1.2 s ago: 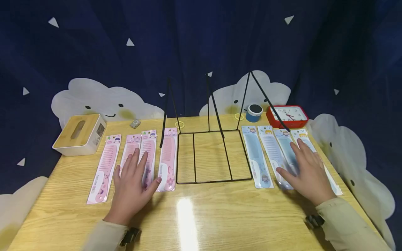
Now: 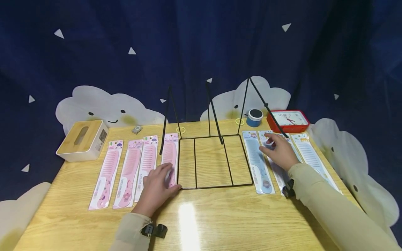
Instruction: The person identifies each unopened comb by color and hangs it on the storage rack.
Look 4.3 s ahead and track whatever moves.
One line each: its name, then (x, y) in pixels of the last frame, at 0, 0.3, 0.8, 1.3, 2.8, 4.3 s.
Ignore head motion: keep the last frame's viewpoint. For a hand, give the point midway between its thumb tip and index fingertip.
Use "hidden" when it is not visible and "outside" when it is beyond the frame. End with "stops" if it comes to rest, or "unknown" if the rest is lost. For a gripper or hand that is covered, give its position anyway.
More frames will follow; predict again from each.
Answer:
blue fine-tooth comb in packet: (258, 162) (258, 162) (258, 162) (258, 163) (248, 169) (219, 171)
left hand: (179, 175) (182, 175) (186, 177) stops
right hand: (264, 141) (262, 136) (255, 132) (256, 134) (253, 129) (227, 137)

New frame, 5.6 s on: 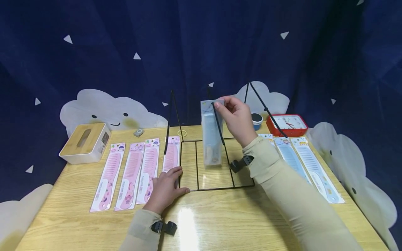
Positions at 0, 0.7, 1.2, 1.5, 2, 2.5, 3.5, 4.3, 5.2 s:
blue fine-tooth comb in packet: (212, 133) (207, 118) (208, 113) stops
blue wide-tooth comb in packet: (268, 138) (268, 138) (268, 138) (268, 138) (268, 138) (268, 138) (274, 167) (256, 167) (231, 180)
right hand: (217, 104) (214, 90) (218, 93) (228, 101) (248, 118) (262, 129) (272, 137) (256, 128) (230, 147)

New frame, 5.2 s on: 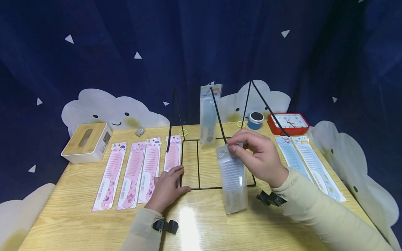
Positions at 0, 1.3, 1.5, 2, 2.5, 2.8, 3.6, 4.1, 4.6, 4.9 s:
blue wide-tooth comb in packet: (232, 178) (222, 158) (221, 155) (218, 145) (214, 136) (210, 129) (211, 121) stops
right hand: (231, 146) (223, 127) (221, 122) (218, 111) (217, 101) (216, 96) (226, 103) (251, 114) (275, 128) (282, 138)

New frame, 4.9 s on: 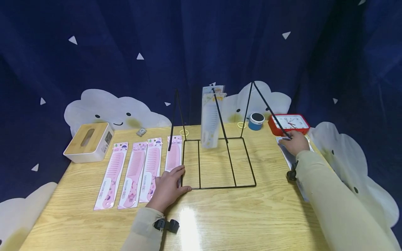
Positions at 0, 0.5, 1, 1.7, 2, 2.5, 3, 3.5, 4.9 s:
blue fine-tooth comb in packet: (289, 160) (289, 164) (285, 168) (262, 169) (255, 172) (243, 177) (238, 174) (224, 162) (217, 146)
right hand: (283, 139) (288, 142) (281, 133) (250, 129) (238, 135) (232, 146) (232, 140) (229, 141) (221, 155)

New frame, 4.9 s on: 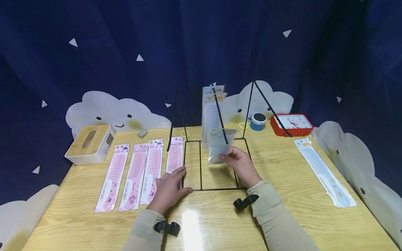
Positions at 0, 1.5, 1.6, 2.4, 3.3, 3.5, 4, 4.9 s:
blue fine-tooth comb in packet: (218, 146) (213, 127) stops
blue wide-tooth comb in packet: (322, 172) (322, 172) (322, 172) (319, 163) (295, 168) (286, 166) (274, 161) (245, 166)
right hand: (222, 156) (250, 150) (259, 150) (322, 156) (296, 160) (287, 157) (275, 151) (252, 163)

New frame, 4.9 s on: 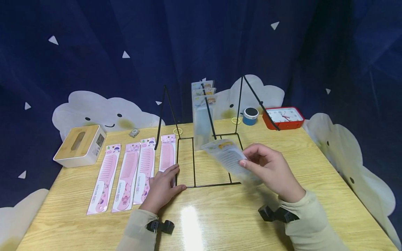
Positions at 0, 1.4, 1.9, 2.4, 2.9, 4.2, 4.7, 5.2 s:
blue wide-tooth comb in packet: (234, 162) (212, 155) (210, 147) (211, 142) (207, 136) stops
left hand: (185, 176) (185, 176) (184, 176) (185, 176) (185, 176) (185, 177) (177, 163) (167, 140)
right hand: (243, 159) (220, 155) (217, 143) (218, 140) (230, 144) (240, 167) stops

